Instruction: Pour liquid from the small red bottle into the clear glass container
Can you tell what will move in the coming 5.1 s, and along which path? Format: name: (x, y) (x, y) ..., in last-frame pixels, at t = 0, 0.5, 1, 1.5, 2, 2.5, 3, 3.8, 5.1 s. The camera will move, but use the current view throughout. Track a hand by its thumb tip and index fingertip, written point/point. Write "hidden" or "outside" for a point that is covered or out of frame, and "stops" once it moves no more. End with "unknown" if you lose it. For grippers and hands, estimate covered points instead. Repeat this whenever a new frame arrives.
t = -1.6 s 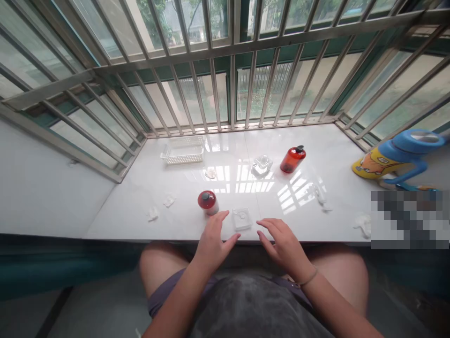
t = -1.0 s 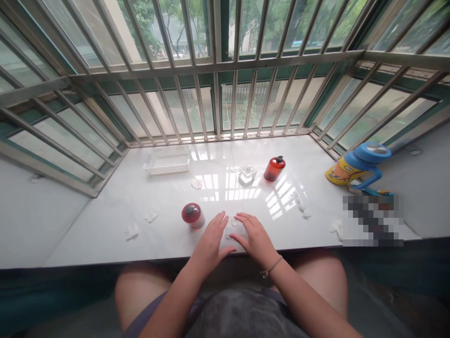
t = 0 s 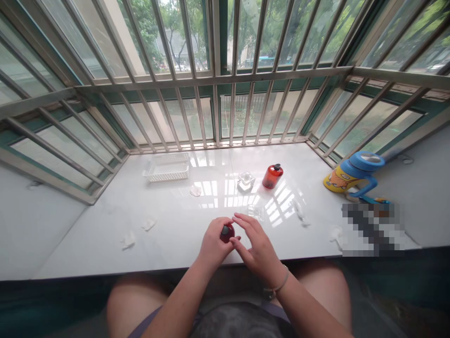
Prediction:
left hand: (237, 236)/(233, 223) (228, 230)/(230, 223) (230, 230)/(232, 223) (233, 235)/(232, 228) (236, 236)/(232, 228) (235, 238)/(229, 229) (235, 238)/(227, 228) (233, 237)/(230, 229) (236, 241)/(231, 223)
right hand: (235, 238)/(233, 219) (217, 227)/(211, 222) (217, 227)/(212, 223) (209, 242)/(213, 225) (210, 246)/(214, 225) (211, 242)/(214, 223) (208, 245)/(213, 221) (212, 237)/(215, 222) (236, 231)/(231, 219)

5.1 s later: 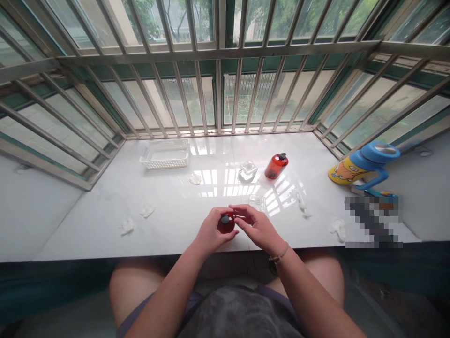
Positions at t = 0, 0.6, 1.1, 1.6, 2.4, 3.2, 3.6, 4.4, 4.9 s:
black bottle cap: (224, 220) (225, 220) (224, 219) (224, 219) (240, 210) (282, 211) (278, 207) stops
white pump dispenser with tube: (302, 205) (302, 205) (302, 205) (302, 205) (302, 205) (302, 205) (302, 205) (307, 205) (286, 206)
right hand: (236, 221)/(231, 209) (223, 227)/(224, 215) (227, 225)/(222, 216) (237, 222)/(231, 211) (238, 215)/(237, 206) (280, 214)/(281, 211) (283, 209)/(284, 207) (297, 201)/(300, 197) (281, 206)/(283, 201)

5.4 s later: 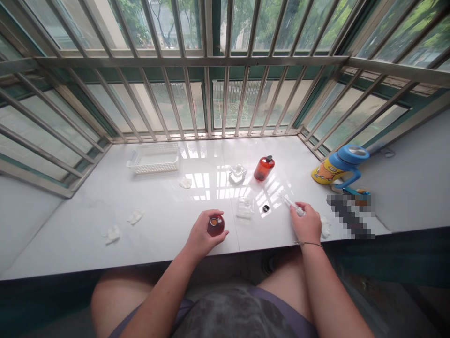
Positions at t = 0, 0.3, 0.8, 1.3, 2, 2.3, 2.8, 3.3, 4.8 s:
red bottle: (216, 225) (216, 225) (215, 224) (221, 233) (219, 239) (223, 238) (261, 241) (266, 234) (242, 234)
square clear glass container: (245, 208) (245, 208) (245, 208) (245, 208) (245, 208) (245, 208) (245, 208) (236, 223) (217, 243)
left hand: (224, 232)/(220, 214) (225, 232)/(220, 214) (225, 232)/(217, 212) (229, 245)/(222, 212) (217, 254)/(218, 225) (212, 225)/(219, 214) (250, 221)/(244, 191) (240, 235)/(235, 213) (225, 257)/(217, 227)
right hand: (292, 207)/(296, 205) (292, 207)/(295, 206) (255, 225)/(258, 214) (225, 245)/(224, 219) (216, 257)/(218, 223) (214, 253)/(221, 225) (249, 249)/(261, 228) (256, 241)/(269, 223) (247, 239)/(235, 219)

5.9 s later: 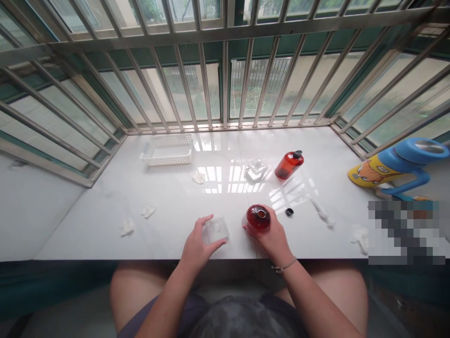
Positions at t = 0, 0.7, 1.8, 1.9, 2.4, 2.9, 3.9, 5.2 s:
square clear glass container: (217, 231) (214, 238) (214, 237) (215, 236) (214, 242) (215, 248) (227, 239) (225, 247)
left hand: (222, 240)/(211, 218) (221, 243)/(213, 220) (220, 240)/(211, 220) (221, 241)/(212, 220) (222, 243)/(211, 221) (223, 252)/(211, 232) (235, 247)/(224, 218) (238, 255)/(227, 225)
right hand: (248, 225)/(258, 208) (245, 226)/(258, 207) (245, 227)/(257, 208) (245, 227)/(257, 208) (245, 228)/(258, 208) (245, 228)/(259, 208) (259, 226)/(253, 211) (261, 227)/(247, 215)

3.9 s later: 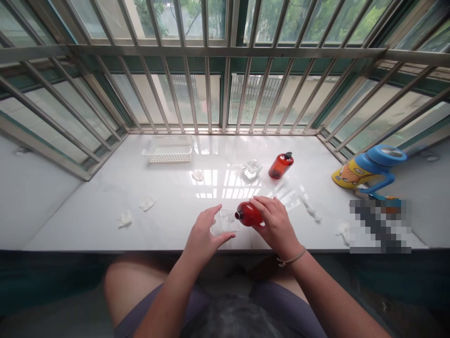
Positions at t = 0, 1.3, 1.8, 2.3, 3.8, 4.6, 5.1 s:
square clear glass container: (226, 221) (225, 228) (225, 230) stops
left hand: (232, 234)/(223, 207) (235, 241)/(225, 215) (235, 244)/(227, 216) (236, 244)/(227, 216) (234, 245)/(225, 218) stops
right hand: (254, 216)/(250, 201) (256, 217)/(244, 205) (260, 216)/(244, 206) (259, 216)/(243, 205) (258, 215)/(243, 205) (261, 213)/(245, 204) (263, 211)/(246, 202)

